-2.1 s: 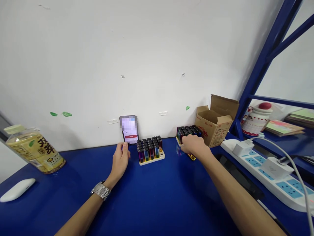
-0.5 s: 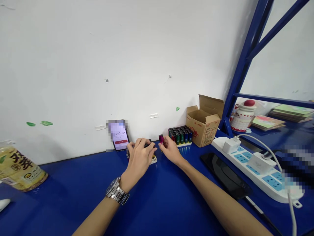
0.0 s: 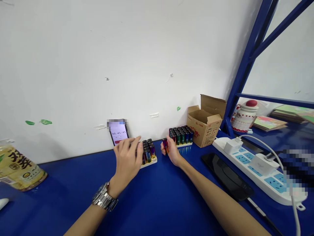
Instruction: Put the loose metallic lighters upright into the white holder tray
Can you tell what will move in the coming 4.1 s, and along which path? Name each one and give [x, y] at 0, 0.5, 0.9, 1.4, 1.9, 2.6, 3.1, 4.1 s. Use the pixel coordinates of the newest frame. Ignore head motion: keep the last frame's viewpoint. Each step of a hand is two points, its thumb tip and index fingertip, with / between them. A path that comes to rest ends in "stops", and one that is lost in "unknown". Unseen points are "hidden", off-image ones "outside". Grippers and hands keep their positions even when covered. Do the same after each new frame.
magenta and gold lighter: [165, 145] [166, 147] [163, 145] [157, 150] [155, 154] [154, 153] stops
left hand: [140, 144]/[141, 138] [122, 149]/[127, 153] [124, 149]/[127, 157] [124, 149]/[126, 158] [123, 148]/[127, 157] [122, 149]/[127, 157] [122, 149]/[127, 156] [123, 150]/[126, 159]
right hand: [166, 136]/[163, 147] [166, 139]/[166, 150] [162, 139]/[160, 148] [154, 147]/[159, 155] [157, 160]/[153, 144] [158, 158]/[154, 139] [158, 156]/[152, 143] [149, 146]/[149, 151]

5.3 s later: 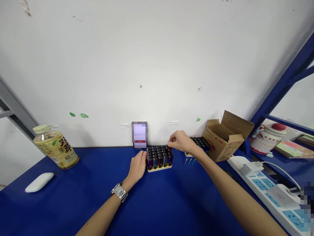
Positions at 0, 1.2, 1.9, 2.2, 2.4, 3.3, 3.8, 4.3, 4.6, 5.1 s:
white holder tray: [159, 167] [159, 167] [159, 167] [160, 167] [160, 168] [165, 169] stops
bunch of metallic lighters: [159, 157] [159, 157] [159, 157] [159, 157] [160, 158] [167, 158] [169, 159] [171, 158] stops
left hand: [144, 151]/[146, 159] [145, 151]/[146, 159] [142, 149]/[145, 153] [144, 148]/[147, 144] [147, 148]/[151, 144] [159, 145]/[156, 139] [163, 145]/[160, 139] [184, 169]/[179, 152] [183, 163]/[179, 152] [181, 162]/[181, 148]
right hand: [170, 144]/[169, 147] [172, 148]/[169, 150] [172, 143]/[170, 143] [171, 146]/[164, 144] [172, 147]/[165, 144] [175, 146]/[171, 141] [176, 145]/[170, 141] [182, 148]/[173, 146] stops

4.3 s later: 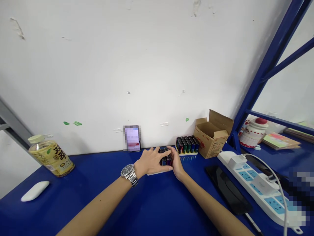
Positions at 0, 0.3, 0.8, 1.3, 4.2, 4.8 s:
white holder tray: [158, 171] [158, 171] [159, 170] [159, 169] [165, 163] [166, 164]
bunch of metallic lighters: [161, 158] [162, 159] [162, 158] [163, 158] [156, 162] [156, 163]
left hand: [173, 167]/[170, 151] [172, 162]/[170, 152] [170, 161]/[171, 148] [172, 164]/[173, 151] [153, 153]/[151, 148] [153, 154]/[153, 149]

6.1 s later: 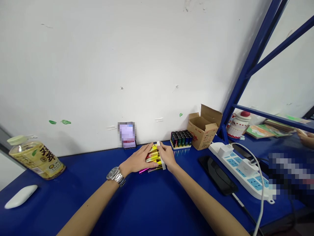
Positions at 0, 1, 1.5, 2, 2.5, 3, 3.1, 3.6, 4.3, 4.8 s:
white holder tray: [161, 157] [161, 157] [166, 156] [166, 156] [168, 156] [168, 156] [168, 156] [168, 155] [170, 155] [172, 155]
bunch of metallic lighters: [153, 158] [152, 159] [152, 162] [152, 162] [150, 164] [152, 163] stops
left hand: [157, 164]/[154, 142] [149, 170]/[146, 146] [147, 172]/[146, 151] [145, 171]/[144, 153] [134, 149]/[136, 150] [153, 148]/[152, 142] [160, 151]/[160, 143] [149, 151]/[152, 148] [169, 169]/[163, 146] [165, 169]/[161, 148]
right hand: [158, 146]/[154, 146] [156, 147]/[156, 140] [161, 147]/[160, 140] [162, 146]/[162, 140] [164, 146]/[164, 139] [164, 145]/[162, 140] [164, 145]/[161, 141] [165, 144]/[163, 139] [165, 143]/[162, 140] [167, 143]/[163, 142]

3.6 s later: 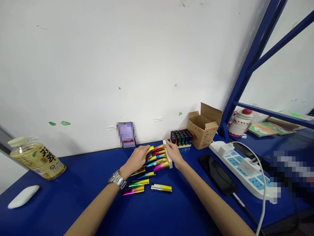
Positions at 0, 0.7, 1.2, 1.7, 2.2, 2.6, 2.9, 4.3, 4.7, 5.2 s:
white holder tray: [168, 155] [169, 155] [171, 155] [172, 155] [174, 153] [174, 155] [176, 155] [173, 161] [159, 157] [150, 166]
bunch of metallic lighters: [153, 163] [151, 163] [152, 163] [153, 163] [154, 164] [154, 164] [155, 164] [153, 165] [148, 170] [146, 175]
left hand: [148, 150]/[152, 147] [169, 169]/[162, 146] [165, 169]/[161, 148] [163, 170]/[160, 148] [163, 172]/[161, 150] [163, 172]/[160, 150] [163, 171]/[160, 149] [160, 174]/[164, 164] [144, 176]/[149, 171] [139, 171]/[135, 175]
right hand: [164, 144]/[163, 139] [164, 142]/[161, 139] [166, 142]/[162, 142] [167, 142]/[163, 144] [168, 143]/[165, 142] [167, 144]/[164, 141] [169, 144]/[167, 147] [183, 149]/[187, 153] [174, 151]/[176, 154] [165, 159]/[164, 164]

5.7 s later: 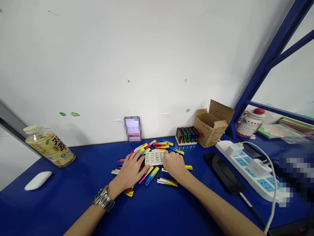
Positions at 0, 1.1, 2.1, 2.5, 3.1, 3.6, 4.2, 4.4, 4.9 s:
red and gold lighter: hidden hidden [161, 140] [159, 138] [160, 144] [161, 143] [157, 139] [155, 143] [149, 149]
left hand: [148, 165]/[147, 158] [146, 161]/[142, 162] [139, 144]/[137, 144] [148, 137]/[147, 140] [152, 141]/[146, 151] [150, 141]/[146, 151] [148, 138]/[148, 144] [148, 140]/[147, 144] [147, 144]/[147, 149]

